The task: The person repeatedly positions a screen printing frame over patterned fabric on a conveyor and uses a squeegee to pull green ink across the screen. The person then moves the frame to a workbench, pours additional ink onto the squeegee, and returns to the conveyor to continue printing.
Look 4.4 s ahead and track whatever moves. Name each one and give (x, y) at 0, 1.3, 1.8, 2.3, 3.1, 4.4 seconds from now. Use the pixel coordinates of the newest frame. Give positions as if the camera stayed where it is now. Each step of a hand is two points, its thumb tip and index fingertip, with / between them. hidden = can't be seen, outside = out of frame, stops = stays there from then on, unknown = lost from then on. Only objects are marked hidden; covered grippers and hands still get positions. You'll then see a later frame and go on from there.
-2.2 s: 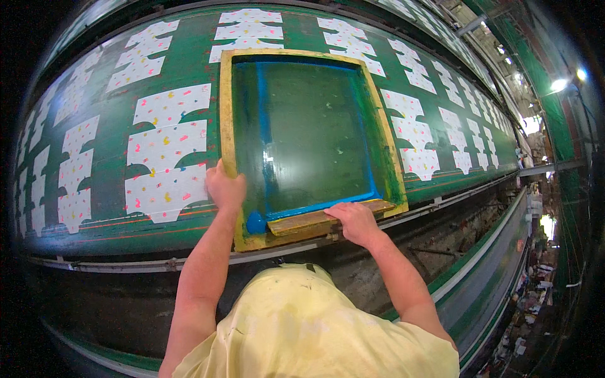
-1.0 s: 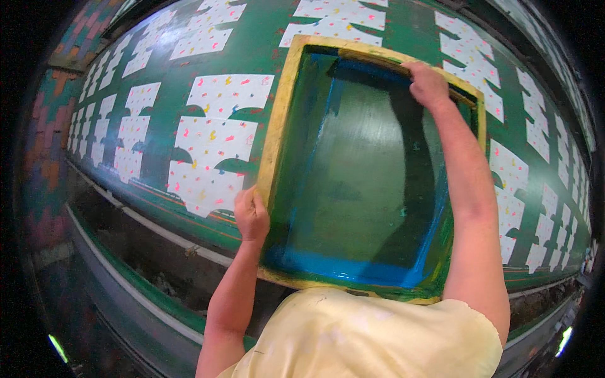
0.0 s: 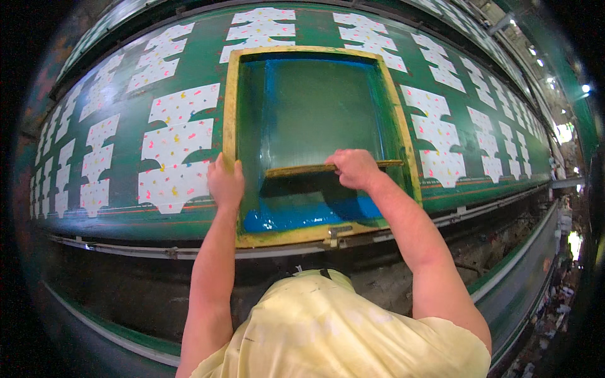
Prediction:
wooden screen printing frame: (320, 142) (296, 138) (335, 139) (322, 138) (420, 130) (427, 145)
wooden squeegee: (335, 168) (283, 214) (326, 220) (322, 225) (432, 207) (451, 200)
left hand: (237, 164)/(220, 153) (209, 167)/(202, 162) (222, 154)/(203, 160) (214, 155)/(202, 154) (348, 144)/(333, 143) (378, 159)/(366, 141)
right hand: (341, 171)/(331, 165) (442, 233)/(446, 226) (412, 184)/(418, 168) (399, 163)/(404, 146) (468, 164)/(468, 154) (461, 206)/(455, 199)

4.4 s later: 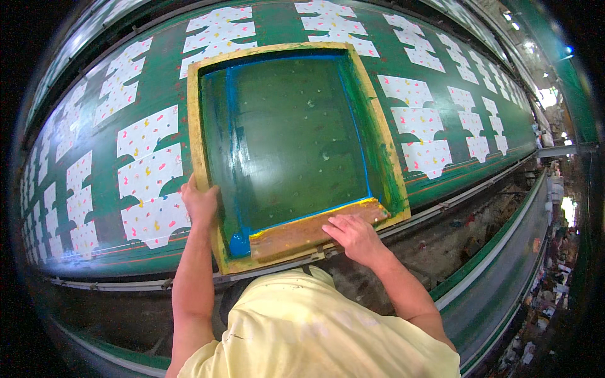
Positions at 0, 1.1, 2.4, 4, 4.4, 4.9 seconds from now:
wooden screen printing frame: (295, 149) (290, 139) (288, 144) (299, 147) (297, 140) (345, 128)
wooden squeegee: (320, 230) (300, 135) (296, 108) (312, 234) (315, 233) (358, 215)
left hand: (214, 189)/(197, 172) (217, 188)/(199, 176) (208, 180)/(194, 175) (203, 183)/(189, 193) (207, 190)/(192, 193) (239, 169)/(223, 170)
right hand: (338, 237)/(326, 226) (302, 137)/(290, 131) (300, 111)/(289, 108) (381, 178)/(391, 159) (386, 170)/(392, 151) (419, 154)/(423, 137)

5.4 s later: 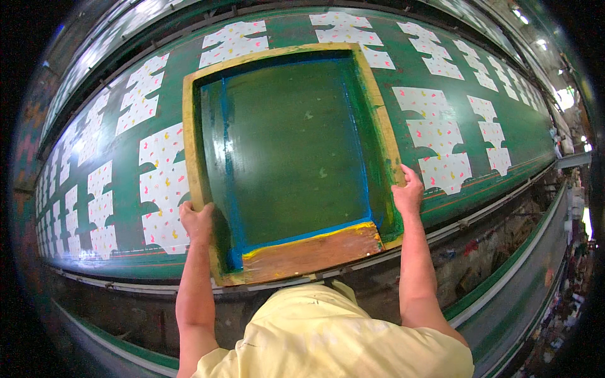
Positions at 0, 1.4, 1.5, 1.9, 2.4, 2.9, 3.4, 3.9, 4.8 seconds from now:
wooden screen printing frame: (288, 156) (312, 161) (313, 163) (308, 166) (308, 160) (307, 153) (293, 151) (302, 163) (308, 159)
wooden squeegee: (313, 253) (334, 241) (333, 241) (334, 247) (326, 202) (306, 102) (293, 70) (312, 113) (327, 245)
left hand: (209, 205)/(198, 207) (235, 203)/(222, 192) (237, 202)/(221, 191) (241, 200)/(221, 188) (237, 199)/(220, 192) (229, 199)/(220, 201) (232, 200)/(220, 201) (231, 195)/(220, 197) (236, 191)/(220, 190)
right hand: (394, 186)/(401, 165) (347, 249)/(333, 239) (339, 245)/(325, 236) (345, 252)/(330, 242) (333, 205)/(320, 197) (309, 103)/(299, 100) (311, 71)/(298, 67) (320, 115)/(308, 109) (327, 263)/(324, 239)

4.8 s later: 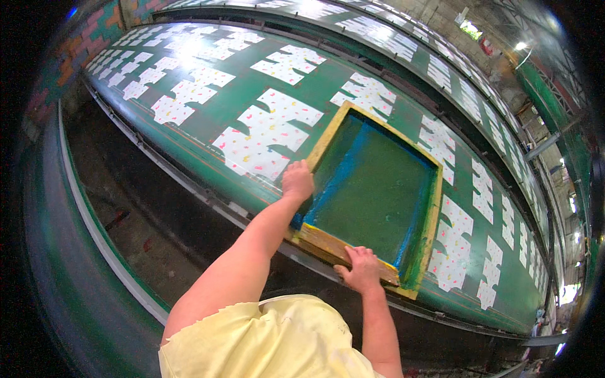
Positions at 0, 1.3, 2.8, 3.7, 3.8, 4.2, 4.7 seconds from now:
wooden screen printing frame: (373, 194) (378, 201) (447, 246) stops
wooden squeegee: (348, 254) (343, 263) (430, 304) (440, 294) (443, 294) (440, 296) (453, 240)
left hand: (312, 175)/(302, 165) (290, 176)/(282, 170) (395, 237)/(387, 233) (403, 241)/(396, 225) (406, 241)/(399, 227) (411, 237)/(402, 227) (400, 234)/(397, 228)
right hand: (337, 268)/(348, 249) (418, 261)/(429, 249) (465, 293)/(473, 284) (443, 300)/(439, 290) (447, 299)/(442, 290) (444, 300)/(441, 292) (456, 245)/(452, 236)

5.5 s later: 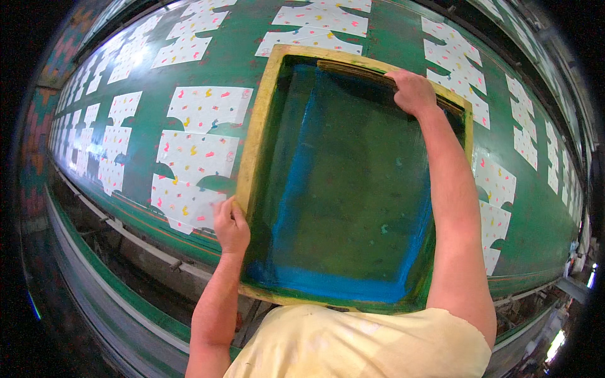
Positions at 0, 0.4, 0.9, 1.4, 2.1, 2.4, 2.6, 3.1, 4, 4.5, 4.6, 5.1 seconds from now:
wooden screen printing frame: (359, 178) (357, 187) (353, 202) (363, 196) (365, 201) (364, 197) (367, 198) (421, 211) (481, 226) (483, 230) (463, 216) (471, 224)
wooden squeegee: (395, 82) (387, 131) (356, 254) (337, 298) (337, 295) (335, 295) (336, 298) (396, 304) (461, 300) stops
left hand: (235, 204)/(235, 198) (236, 199)/(237, 192) (248, 193)/(238, 180) (255, 191)/(236, 188) (247, 187)/(228, 189) (248, 195)/(230, 193) (245, 195)/(230, 195) (287, 200)/(269, 203) (409, 236)/(395, 235) (405, 235)/(390, 227) (406, 236)/(392, 224) (414, 235)/(404, 215)
right hand: (401, 89)/(388, 76) (393, 136)/(382, 124) (365, 258)/(353, 244) (324, 304)/(333, 286) (430, 265)/(447, 251) (432, 259)/(450, 243) (436, 263)/(452, 247) (474, 259)/(487, 246) (502, 265)/(511, 254) (501, 274)/(512, 265) (488, 290)/(494, 281) (467, 307)/(466, 298)

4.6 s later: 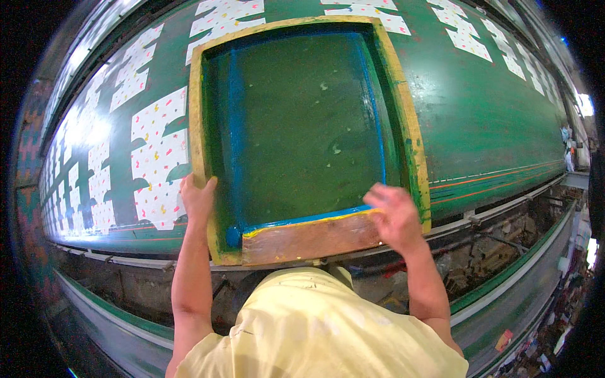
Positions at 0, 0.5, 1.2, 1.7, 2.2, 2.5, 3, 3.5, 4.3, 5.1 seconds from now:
wooden screen printing frame: (304, 134) (303, 136) (302, 136) (305, 132) (301, 125) (298, 122) (296, 118) (286, 112) (294, 132) (295, 138)
wooden squeegee: (314, 237) (316, 237) (322, 237) (325, 238) (317, 185) (304, 85) (299, 71) (272, 42) (286, 156) (311, 212)
left hand: (213, 181)/(196, 175) (222, 177)/(204, 163) (225, 175)/(205, 161) (210, 160)/(195, 156) (205, 138)/(194, 136) (204, 141)/(191, 139) (200, 142)/(182, 139) (201, 140)/(184, 136) (182, 135)/(194, 136) (205, 180)/(202, 173)
right hand: (374, 213)/(372, 195) (335, 245)/(318, 232) (327, 244)/(312, 233) (321, 247)/(313, 234) (316, 192)/(305, 179) (305, 87)/(294, 83) (301, 68)/(291, 64) (271, 41)/(262, 39) (292, 158)/(279, 154) (316, 218)/(300, 210)

